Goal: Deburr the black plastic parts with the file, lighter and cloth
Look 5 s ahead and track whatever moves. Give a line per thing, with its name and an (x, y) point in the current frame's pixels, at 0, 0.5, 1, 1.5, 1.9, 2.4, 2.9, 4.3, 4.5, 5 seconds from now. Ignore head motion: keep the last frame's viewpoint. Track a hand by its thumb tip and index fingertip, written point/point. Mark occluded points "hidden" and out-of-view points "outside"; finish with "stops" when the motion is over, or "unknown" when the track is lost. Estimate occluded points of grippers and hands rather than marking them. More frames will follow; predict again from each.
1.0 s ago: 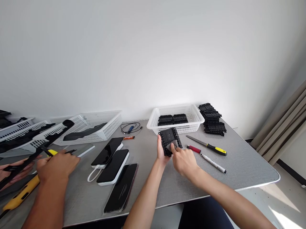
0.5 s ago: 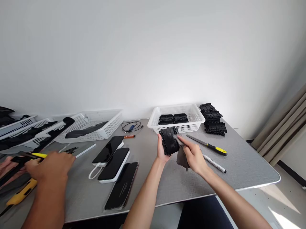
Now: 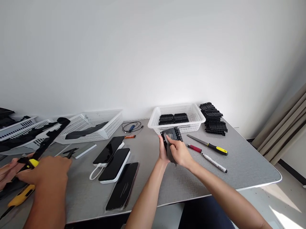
gray cloth: (170, 148) (180, 155) (166, 137) (169, 136) (166, 148) (169, 151) (184, 139) (186, 145) (189, 146) (186, 145)
left hand: (159, 134)/(174, 133) (160, 134)/(174, 134) (166, 138)/(171, 137) unknown
right hand: (172, 147)/(166, 137) (182, 147)/(173, 146) (169, 149)/(165, 136) (175, 148)/(168, 136) (172, 159)/(165, 147) (176, 152)/(165, 144) (185, 138)/(182, 135) (184, 143)/(182, 148) (188, 142)/(186, 146) (184, 143)/(182, 146)

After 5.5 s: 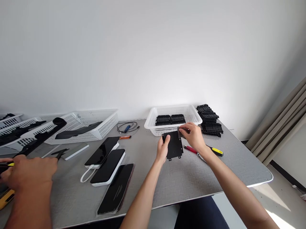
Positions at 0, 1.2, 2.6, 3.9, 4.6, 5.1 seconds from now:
black plastic part: (173, 145) (173, 146) (171, 143) (169, 135) (177, 143) (175, 142)
gray cloth: (183, 134) hidden hidden (182, 147) (181, 132) (184, 133)
left hand: (169, 135)/(170, 133) (165, 134)/(168, 133) (157, 134)/(167, 132) (169, 137)/(165, 133) (178, 143)/(176, 136) (176, 140)/(173, 134)
right hand: (181, 129)/(179, 129) (171, 134)/(169, 136) (174, 160)/(169, 164) (180, 136)/(179, 137) (181, 129)/(178, 128) (182, 131)/(179, 130)

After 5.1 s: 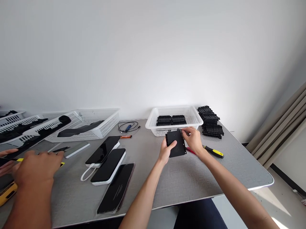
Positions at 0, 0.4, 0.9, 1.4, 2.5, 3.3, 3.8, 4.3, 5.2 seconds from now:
black plastic part: (176, 143) (171, 143) (174, 144) (166, 137) (173, 133) (175, 133) (176, 134) (179, 135) (178, 135)
gray cloth: (185, 134) (184, 141) (183, 149) (182, 158) (179, 164) stops
white marker pen: (212, 165) (212, 165) (212, 165) (212, 165) (212, 165) (199, 139) (197, 139) (190, 141) (191, 146)
left hand: (177, 141)/(174, 135) (174, 139)/(171, 136) (176, 141)/(173, 137) (170, 139)/(166, 142) (172, 138)/(171, 136) (172, 138)/(169, 133) (173, 139)/(172, 134) (175, 140)/(174, 137) (175, 139)/(175, 138)
right hand: (183, 132)/(180, 131) (182, 143)/(178, 145) (187, 150)/(186, 156) (176, 147)/(174, 146) (194, 146)/(196, 145) (197, 131)/(193, 128) (187, 137)/(186, 132) (181, 142)/(182, 146) (183, 143)/(181, 141)

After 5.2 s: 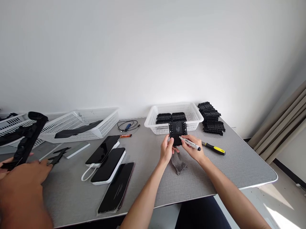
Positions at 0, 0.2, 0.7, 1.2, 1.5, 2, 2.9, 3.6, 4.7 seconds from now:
black plastic part: (178, 133) (179, 133) (179, 134) (182, 136) (184, 137) (184, 137) hidden (182, 146) (165, 110)
white marker pen: (191, 144) (191, 143) (190, 144) (194, 138) (193, 137) (193, 139) (203, 156) (206, 163) (206, 163)
left hand: (174, 137)/(175, 136) (174, 137)/(175, 136) (175, 138)/(177, 136) (178, 139)/(178, 137) stops
right hand: (183, 141)/(181, 139) (183, 141)/(181, 138) (183, 141)/(180, 138) (189, 136)/(186, 129) (189, 136)/(186, 129) (189, 136)/(185, 129) (206, 159)/(201, 154) (189, 138)/(195, 144) (170, 109)/(171, 110)

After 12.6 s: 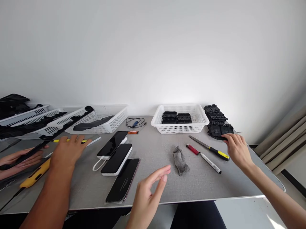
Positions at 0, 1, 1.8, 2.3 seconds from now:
black plastic part: (221, 131) (185, 108) (182, 109) (186, 109)
red lighter: (193, 149) (189, 147) (189, 118) (180, 124)
left hand: (167, 175)/(170, 167) (177, 110)/(175, 108) (173, 111)/(172, 109) (178, 111)/(175, 110)
right hand: (224, 140)/(221, 136) (191, 147)/(192, 147) (184, 123)/(185, 126) (178, 114)/(178, 125)

